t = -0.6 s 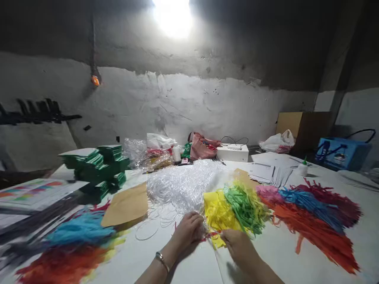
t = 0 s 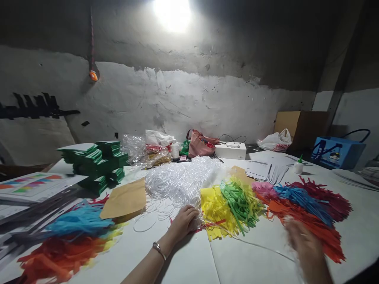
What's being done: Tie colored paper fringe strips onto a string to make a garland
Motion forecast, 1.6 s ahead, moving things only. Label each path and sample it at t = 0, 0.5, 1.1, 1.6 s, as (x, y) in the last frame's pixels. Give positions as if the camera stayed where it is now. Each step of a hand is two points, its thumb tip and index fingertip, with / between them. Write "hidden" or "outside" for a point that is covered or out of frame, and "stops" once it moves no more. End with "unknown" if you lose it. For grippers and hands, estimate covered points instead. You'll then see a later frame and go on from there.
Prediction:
white ribbon string: (249, 244) (204, 224) (206, 223) (246, 259)
right hand: (270, 222)/(267, 224) (204, 218)/(206, 220) (208, 223)/(215, 229) (280, 240)/(288, 248)

